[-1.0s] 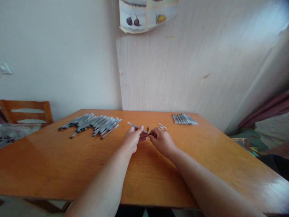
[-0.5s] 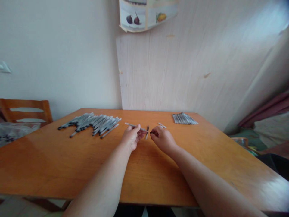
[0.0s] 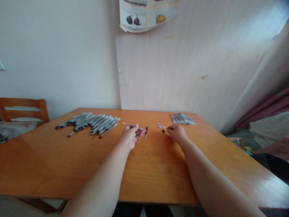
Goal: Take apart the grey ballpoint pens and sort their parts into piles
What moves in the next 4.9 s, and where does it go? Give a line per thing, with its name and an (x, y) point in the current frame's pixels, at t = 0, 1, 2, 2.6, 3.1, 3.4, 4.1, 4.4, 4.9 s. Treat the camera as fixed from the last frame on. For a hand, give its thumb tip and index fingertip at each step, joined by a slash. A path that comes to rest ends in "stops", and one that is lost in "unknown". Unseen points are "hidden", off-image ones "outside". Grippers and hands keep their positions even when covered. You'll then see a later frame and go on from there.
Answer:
grey pen barrel: (134, 127) (135, 127) (138, 126) (122, 122) (122, 123) (121, 123) (121, 124) (120, 122) (119, 122)
thin ink refill: hidden hidden (147, 135) (144, 131) (153, 131) (150, 131) (148, 132) stops
left hand: (139, 125)/(137, 127) (140, 125)/(138, 128) (145, 127)/(142, 129) (125, 117)/(124, 122) (126, 120)/(125, 123) (126, 120)/(125, 123) (126, 121)/(124, 124) (125, 121)/(125, 125) (123, 127)/(123, 128)
right hand: (168, 130)/(167, 131) (167, 127)/(166, 130) (151, 137)/(152, 139) (155, 138)/(155, 140) (157, 137)/(158, 139) (155, 136)/(156, 139) (152, 138)/(149, 138) (152, 138)/(147, 137) (153, 138)/(150, 138)

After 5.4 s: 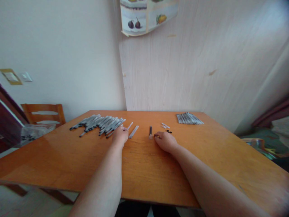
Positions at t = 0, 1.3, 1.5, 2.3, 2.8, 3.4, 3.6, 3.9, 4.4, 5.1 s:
left hand: (129, 131)/(128, 131) (129, 133)/(130, 135) (129, 133)/(131, 134) (128, 133)/(130, 133) (128, 133)/(130, 134) (123, 129)/(123, 126) (121, 127)/(120, 124) (115, 129)/(114, 126) (114, 135)/(114, 133) (115, 135)/(114, 134)

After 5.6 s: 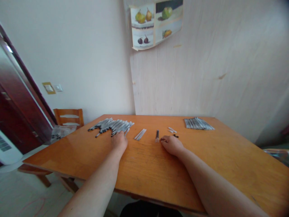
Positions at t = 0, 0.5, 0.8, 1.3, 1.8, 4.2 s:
grey pen barrel: (125, 133) (127, 130) (145, 127) (167, 135) (163, 135) (149, 132)
translucent pen cap: hidden (133, 125) (152, 122) (173, 129) (166, 131) (181, 126)
left hand: (124, 137)/(124, 136) (126, 133)/(127, 129) (142, 131)/(143, 125) (163, 141)/(166, 136) (162, 139)/(163, 139) (151, 133)/(152, 136)
right hand: (163, 141)/(162, 144) (165, 138)/(162, 137) (167, 129)/(164, 132) (172, 125)/(170, 128) (166, 128)/(163, 132) (180, 127)/(180, 129)

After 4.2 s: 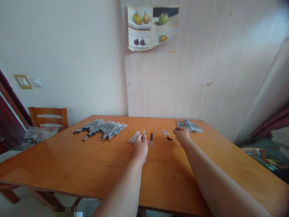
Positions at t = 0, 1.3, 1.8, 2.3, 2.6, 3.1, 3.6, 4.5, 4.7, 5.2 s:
translucent pen cap: (175, 129) (164, 130) (166, 132) stops
black pen tip: hidden hidden hidden hidden (147, 149) (151, 147) (154, 142) stops
right hand: (173, 130)/(173, 132) (164, 133)/(164, 133) (168, 127)/(169, 132) (173, 128)/(173, 131) (160, 135)/(160, 138) (150, 145)/(152, 151) (153, 142)/(153, 148) (154, 144)/(156, 146) stops

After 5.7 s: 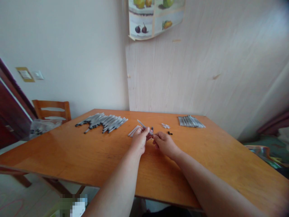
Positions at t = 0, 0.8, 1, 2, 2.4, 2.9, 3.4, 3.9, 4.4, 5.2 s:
black pen tip: (154, 135) (154, 134) (154, 134) (154, 134) (154, 134) (155, 135) (155, 134) (176, 128) (173, 134) hidden
right hand: (154, 135)/(154, 141) (154, 135)/(155, 137) (156, 133)/(155, 139) (154, 136)/(155, 137) (155, 135)/(156, 137) (156, 137)/(156, 137) (156, 136)/(156, 136) (176, 129)/(176, 130) (173, 136)/(173, 135) (167, 132)/(166, 133)

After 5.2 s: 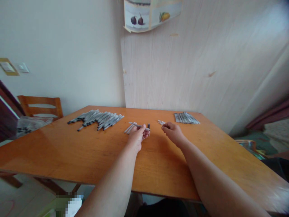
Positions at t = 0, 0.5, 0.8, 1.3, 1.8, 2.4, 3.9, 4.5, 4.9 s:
grey pen barrel: (139, 126) (142, 127) (137, 125) (122, 126) (125, 125) (127, 125) (128, 125) (125, 123) (120, 121)
thin ink refill: hidden (152, 132) (150, 131) (153, 124) (155, 128) (152, 129) (150, 130) stops
left hand: (146, 125)/(144, 128) (150, 126)/(147, 128) (144, 123)/(141, 126) (127, 122)/(128, 125) (131, 122)/(131, 126) (133, 123)/(133, 126) (135, 123)/(134, 126) (131, 125)/(130, 125) (121, 126)/(121, 126)
right hand: (163, 128)/(163, 130) (153, 134)/(154, 135) (156, 133)/(156, 135) (163, 130)/(163, 132) (160, 133)/(161, 134) (155, 134)/(153, 133) (153, 134)/(151, 130) (153, 134)/(153, 129) (152, 134)/(154, 128)

